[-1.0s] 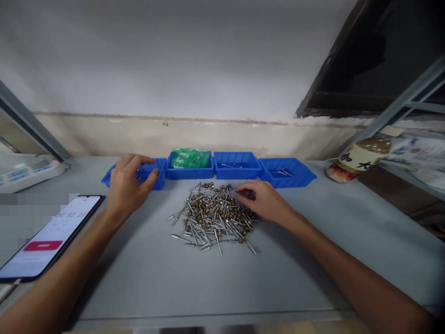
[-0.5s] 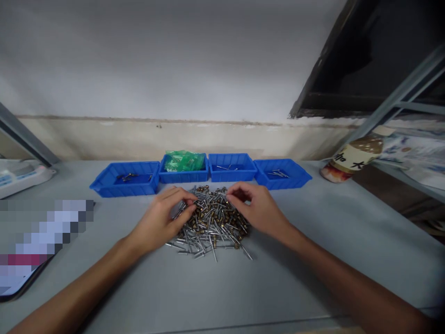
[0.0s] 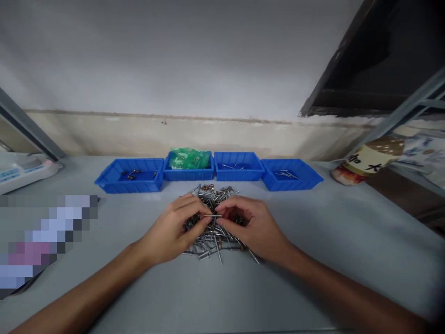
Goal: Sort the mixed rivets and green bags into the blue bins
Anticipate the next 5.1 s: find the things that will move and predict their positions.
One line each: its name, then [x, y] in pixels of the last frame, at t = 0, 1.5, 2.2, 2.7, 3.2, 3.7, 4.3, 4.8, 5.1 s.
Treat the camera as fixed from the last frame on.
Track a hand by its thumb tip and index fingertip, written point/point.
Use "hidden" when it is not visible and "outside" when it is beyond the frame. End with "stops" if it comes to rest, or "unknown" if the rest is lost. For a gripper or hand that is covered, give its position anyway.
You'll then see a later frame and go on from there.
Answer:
silver rivet: hidden [195, 201] [218, 217] [266, 165] hidden hidden hidden hidden hidden
left hand: [209, 218]/[212, 222] [191, 203]/[192, 204] [213, 220]/[215, 220] [199, 207]/[202, 208] [191, 207]/[196, 205] [191, 207]/[196, 209] [189, 203]/[194, 203] [209, 216]/[211, 217] [210, 223]/[214, 224]
right hand: [219, 219]/[216, 214] [241, 200]/[235, 200] [225, 219]/[222, 218] [271, 171]/[273, 166] [281, 166]/[280, 167] [243, 199]/[237, 201] [241, 202]/[235, 202] [229, 216]/[223, 214] [222, 224]/[222, 227]

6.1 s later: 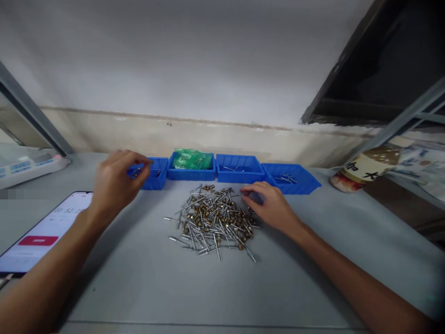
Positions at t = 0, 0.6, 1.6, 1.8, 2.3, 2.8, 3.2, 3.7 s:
brass-headed fastener: hidden hidden [210, 214] [211, 213] [211, 219] [211, 216] [211, 214] [195, 194]
left hand: [151, 166]/[152, 165] [182, 189]/[184, 192] [207, 215]/[214, 209] [205, 216]/[209, 217] [206, 221]/[209, 223] [207, 218]/[209, 221] [208, 217]/[211, 215] [192, 194]/[193, 193]
right hand: [244, 197]/[240, 194] [234, 191]/[226, 190] [212, 214]/[210, 210] [212, 214]/[209, 211] [216, 219]/[211, 217] [219, 218]/[211, 213] [218, 215]/[211, 211] [226, 202]/[222, 200]

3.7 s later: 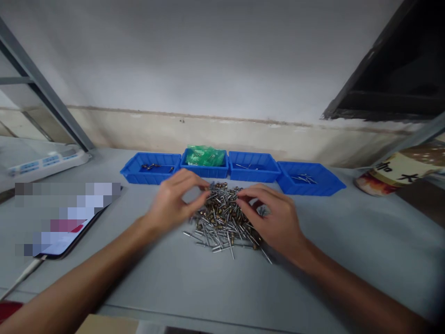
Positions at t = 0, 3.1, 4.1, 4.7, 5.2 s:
silver rivet: hidden hidden [227, 205] [258, 173] hidden
left hand: [207, 190]/[208, 189] [223, 201]/[223, 200] [222, 206]/[224, 210] [216, 199]/[218, 201] [207, 199]/[210, 199]
right hand: [241, 200]/[237, 198] [246, 193]/[243, 186] [234, 203]/[232, 215] [267, 176]/[264, 176] [270, 180]/[263, 176]

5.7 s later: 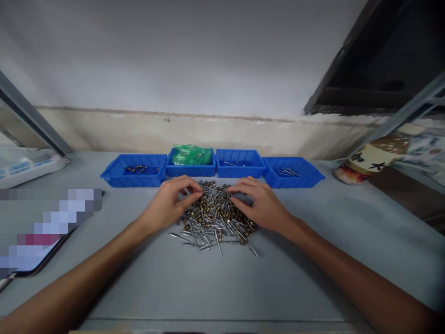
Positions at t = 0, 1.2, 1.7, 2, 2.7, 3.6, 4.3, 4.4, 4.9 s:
brass-headed fastener: [203, 191] [218, 203] hidden hidden hidden hidden hidden hidden hidden
left hand: [202, 193]/[202, 195] [216, 206]/[216, 204] [145, 156]/[145, 149] [170, 171]/[172, 167] [208, 205]/[213, 205] [214, 210]/[213, 212] [183, 200]/[190, 193] [183, 200]/[189, 197] [190, 196]/[192, 196]
right hand: [232, 198]/[224, 193] [223, 203]/[221, 203] [234, 205]/[224, 206] [232, 202]/[224, 201] [231, 196]/[228, 199] [222, 208]/[222, 210] [291, 146]/[293, 146] [277, 154]/[279, 153] [236, 189]/[233, 189]

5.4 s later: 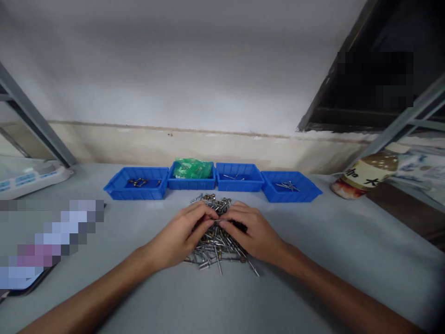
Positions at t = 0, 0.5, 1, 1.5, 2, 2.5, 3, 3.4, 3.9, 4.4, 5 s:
silver rivet: [217, 221] [223, 204] [239, 191] hidden hidden hidden hidden hidden hidden hidden hidden
silver rivet: hidden hidden hidden hidden [206, 207] [214, 213] [244, 173] hidden hidden hidden hidden
left hand: [212, 220]/[218, 222] [201, 211]/[203, 208] [198, 208]/[206, 201] [187, 203]/[191, 203] [198, 205]/[200, 208] [206, 213]/[210, 216] [192, 210]/[193, 206] [177, 215]/[180, 212] [180, 217]/[189, 215] [182, 211]/[193, 207] [159, 208]/[182, 202]
right hand: [221, 223]/[220, 229] [231, 206]/[229, 213] [241, 187]/[237, 191] [232, 206]/[228, 211] [229, 210]/[223, 211] [224, 214]/[219, 215] [248, 179]/[244, 181] [235, 196]/[233, 201] [227, 209]/[223, 214] [227, 213]/[221, 216] [227, 213]/[222, 217]

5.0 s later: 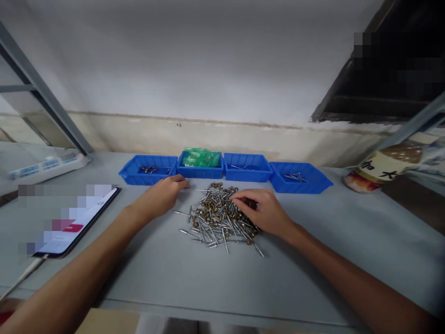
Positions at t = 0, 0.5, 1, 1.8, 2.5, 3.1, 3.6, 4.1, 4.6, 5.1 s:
silver rivet: hidden hidden hidden [222, 204] [246, 166] hidden hidden hidden hidden hidden
silver rivet: hidden hidden hidden hidden hidden hidden hidden [225, 208] [225, 208] [246, 184]
left hand: [170, 193]/[192, 189] [183, 193]/[193, 195] [192, 198]/[198, 201] [217, 204]/[212, 208] [176, 169]/[174, 161] [175, 174]/[178, 168] [213, 196]/[215, 194] [223, 208]/[223, 217] [220, 208]/[222, 212] [211, 199]/[212, 199]
right hand: [236, 199]/[230, 202] [235, 200]/[229, 203] [234, 202]/[228, 205] [230, 204]/[226, 208] [258, 165]/[254, 162] [244, 194]/[241, 196] [233, 200]/[231, 200] [227, 213]/[227, 215] [229, 208]/[227, 208] [250, 184]/[248, 184]

